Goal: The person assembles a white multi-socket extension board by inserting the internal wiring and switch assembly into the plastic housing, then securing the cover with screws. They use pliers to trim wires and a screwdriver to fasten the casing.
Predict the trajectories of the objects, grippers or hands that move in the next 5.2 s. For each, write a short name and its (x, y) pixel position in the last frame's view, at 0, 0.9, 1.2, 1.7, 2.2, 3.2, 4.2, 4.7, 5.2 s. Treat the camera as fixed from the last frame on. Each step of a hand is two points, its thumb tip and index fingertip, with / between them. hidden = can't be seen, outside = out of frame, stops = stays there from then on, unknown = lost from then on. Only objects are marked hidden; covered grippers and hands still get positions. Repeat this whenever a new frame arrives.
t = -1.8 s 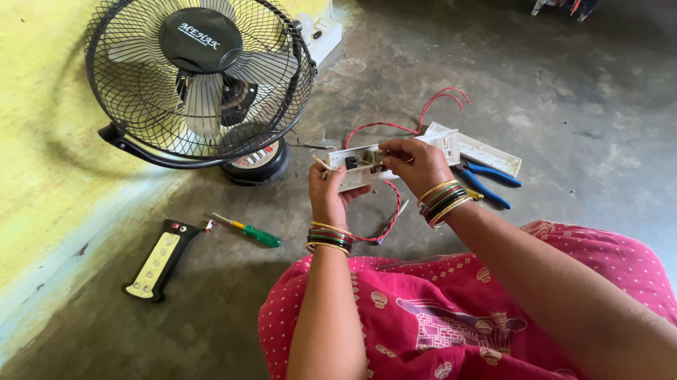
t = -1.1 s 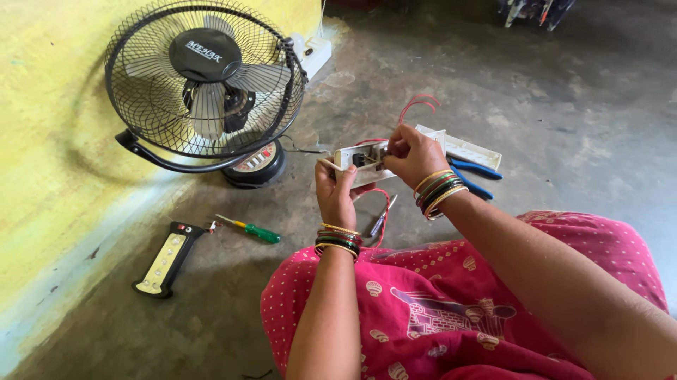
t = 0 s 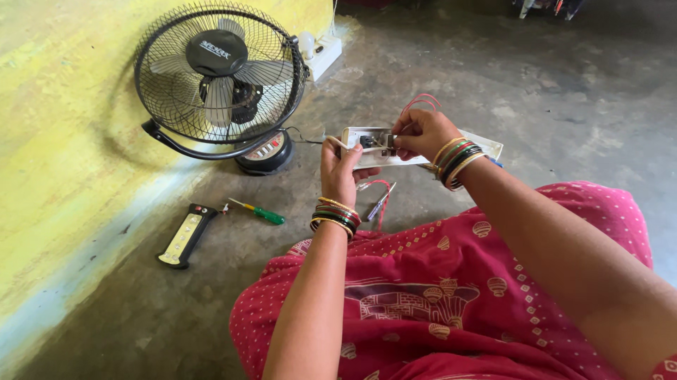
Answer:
white extension board body: (396, 147) (328, 179) (322, 172) (320, 178) (323, 178) (326, 180) (329, 179) (320, 179) (308, 171)
blue-handled pliers: (493, 163) (493, 163) (493, 163) (493, 163) (462, 167) (399, 180) (409, 177) (375, 146) (333, 164)
yellow tester screwdriver: (429, 162) (429, 162) (429, 162) (429, 162) (427, 164) (401, 157) stops
left hand: (356, 144)/(349, 143) (298, 192)/(298, 192) (291, 195)/(291, 191) (285, 203)/(285, 199) (289, 204)/(288, 199) (307, 212)/(302, 211) (316, 210)/(312, 212) (304, 204)/(284, 216) (327, 174)/(338, 175)
right hand: (396, 140)/(395, 132) (353, 190)/(341, 180) (403, 179)/(399, 174) (457, 189)/(465, 172) (457, 184)/(468, 180) (407, 200)/(416, 183) (420, 189)/(413, 182) (378, 173)/(377, 165) (341, 188)/(333, 174)

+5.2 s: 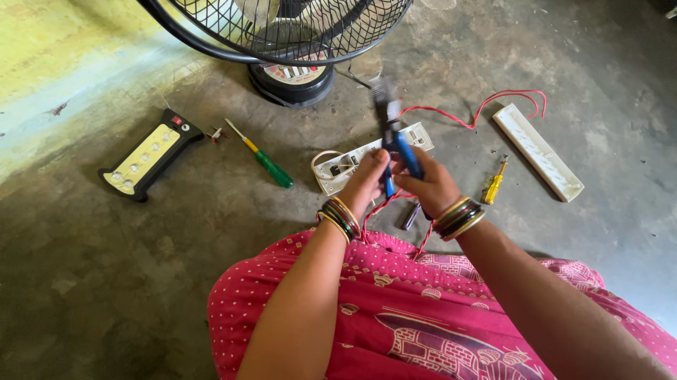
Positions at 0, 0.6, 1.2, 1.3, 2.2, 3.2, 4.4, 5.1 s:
white extension board body: (372, 156) (372, 156) (369, 162) (371, 164) (372, 165) (368, 170) (368, 174) (375, 168)
blue-handled pliers: (394, 137) (339, 157) (404, 134) (395, 132) (391, 125) (385, 136) (384, 144) (404, 133)
left hand: (385, 153)/(393, 156) (314, 140)/(334, 139) (346, 191)/(336, 157) (344, 193)/(336, 160) (342, 194)/(337, 163) (342, 195)/(336, 162) (348, 184)/(340, 163) (343, 196)/(336, 166)
right hand: (394, 181)/(391, 155) (367, 199)/(378, 145) (411, 126)/(411, 106) (395, 135)/(397, 111) (388, 147)/(388, 119) (384, 146)/(386, 115) (390, 149)/(389, 121) (399, 150)/(403, 118)

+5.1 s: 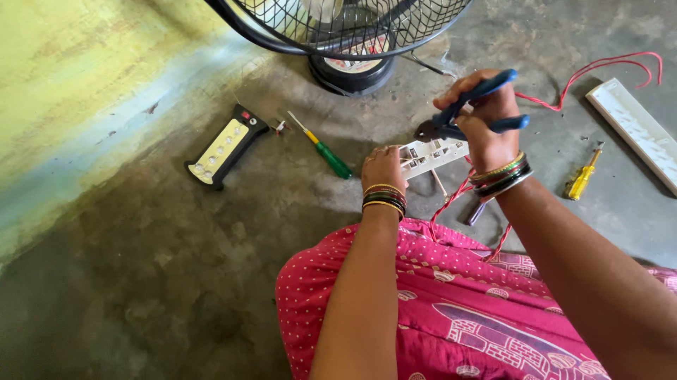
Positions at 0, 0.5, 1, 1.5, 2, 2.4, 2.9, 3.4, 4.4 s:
white extension board body: (436, 152) (443, 152) (442, 137) (414, 112) (440, 87) (464, 113) (470, 124) (439, 147) (444, 122)
blue-handled pliers: (465, 114) (455, 127) (538, 124) (606, 152) (597, 164) (609, 170) (585, 184) (569, 184) (563, 197)
left hand: (403, 182)/(395, 152) (404, 183)/(399, 151) (411, 173)/(405, 133) (383, 137)/(407, 143) (417, 150)/(406, 124) (430, 165)/(425, 121) (432, 173)/(429, 140) (409, 183)/(408, 150) (414, 172)/(385, 131)
right hand: (462, 132)/(467, 96) (454, 140)/(454, 108) (538, 129)/(560, 90) (615, 145)/(640, 114) (598, 151)/(618, 118) (600, 159)/(614, 127) (569, 160)/(578, 146) (551, 161)/(554, 149) (534, 181)/(533, 164)

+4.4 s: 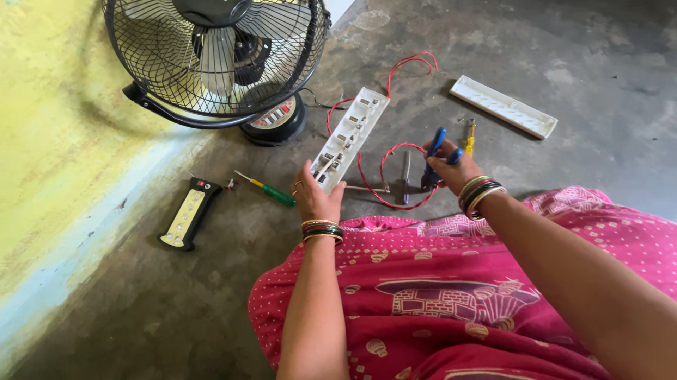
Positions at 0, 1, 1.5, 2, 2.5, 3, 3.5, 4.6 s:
white extension board body: (348, 140) (380, 99) (375, 115) (329, 118) (311, 106) (301, 105) (332, 120) (337, 128)
blue-handled pliers: (438, 160) (469, 187) (475, 198) (464, 198) stops
red twisted wire: (330, 116) (330, 116) (330, 116) (330, 116) (337, 160) (316, 143) (306, 117) (306, 117)
purple-handled screwdriver: (405, 182) (405, 182) (405, 182) (405, 182) (405, 182) (405, 182) (411, 161) (479, 97)
left hand: (343, 184)/(308, 160) (366, 142)/(330, 123) (358, 158)/(334, 134) (322, 156)/(291, 143) (312, 144)/(278, 138) (306, 145)/(271, 138) (327, 155)/(298, 139) (333, 161)/(305, 145)
right hand: (430, 160)/(427, 149) (477, 177)/(469, 181) (485, 184)/(474, 200) (422, 177)/(430, 158) (416, 168)/(415, 174) (341, 187)/(340, 187) (404, 200)/(399, 187) (444, 166)/(449, 163)

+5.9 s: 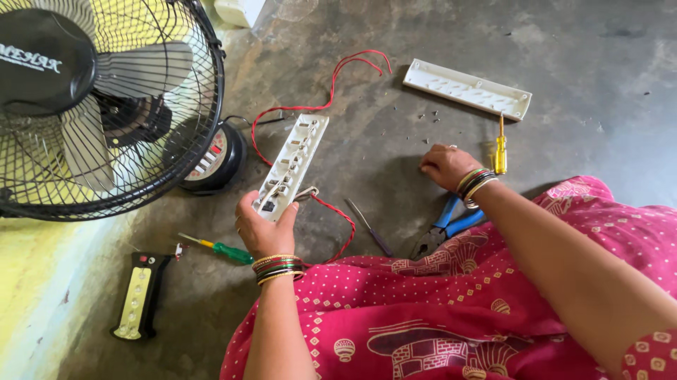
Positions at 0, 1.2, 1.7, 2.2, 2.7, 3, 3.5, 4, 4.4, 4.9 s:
white extension board body: (291, 168) (293, 157) (293, 151) (319, 165) (319, 171) (307, 163) (328, 171) (326, 173) (329, 171) (339, 165)
white plastic back cover: (467, 90) (467, 90) (467, 90) (467, 90) (467, 90) (467, 90) (467, 90) (468, 92) (469, 76) (401, 77)
red twisted wire: (254, 137) (254, 137) (254, 137) (257, 148) (261, 147) (266, 151) (257, 155) (254, 146) stops
purple-handled screwdriver: (371, 230) (371, 230) (403, 213) (423, 201) stops
left hand: (295, 204)/(256, 192) (293, 198)/(251, 187) (288, 199)/(245, 188) (310, 208)/(274, 190) (315, 208)/(282, 189) (307, 200)/(271, 189) (322, 216)/(293, 198) (322, 219)/(295, 202) (324, 218)/(297, 201) (324, 218)/(295, 191)
right hand: (424, 169)/(422, 163) (391, 186)/(394, 179) (409, 197)/(400, 172) (344, 230)/(330, 211) (469, 127)/(476, 108) (385, 174)/(377, 167) (328, 238)/(332, 229) (470, 121)/(473, 106) (485, 92)/(490, 86) (438, 86)/(432, 84)

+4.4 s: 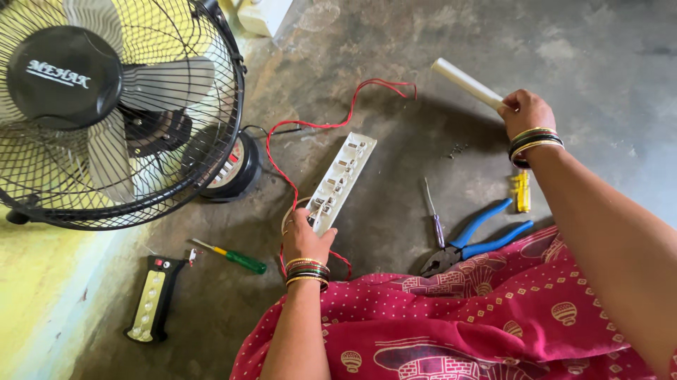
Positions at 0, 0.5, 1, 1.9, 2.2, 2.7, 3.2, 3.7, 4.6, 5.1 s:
white extension board body: (340, 183) (350, 177) (346, 176) (346, 176) (346, 176) (347, 178) (348, 182) (329, 194) (334, 190) (335, 182)
white plastic back cover: (484, 94) (417, 94) (354, 227) (295, 274) (367, 209) (412, 129) (410, 138) (413, 139) (406, 152) (418, 163)
left hand: (333, 231)/(307, 212) (334, 230)/(306, 203) (294, 202)/(306, 188) (283, 213)/(284, 201) (313, 189)/(313, 183) (335, 217)/(298, 187) (324, 215)/(301, 197) (273, 213)/(269, 216) (281, 205)/(289, 220) (308, 217)/(302, 221)
right hand: (500, 109)/(506, 104) (454, 103)/(447, 100) (396, 180)/(390, 184) (376, 251)/(351, 197) (408, 218)/(400, 167) (422, 181)/(426, 143) (424, 188)/(426, 151) (427, 189)/(426, 154) (425, 194)/(424, 164) (433, 205)/(439, 163)

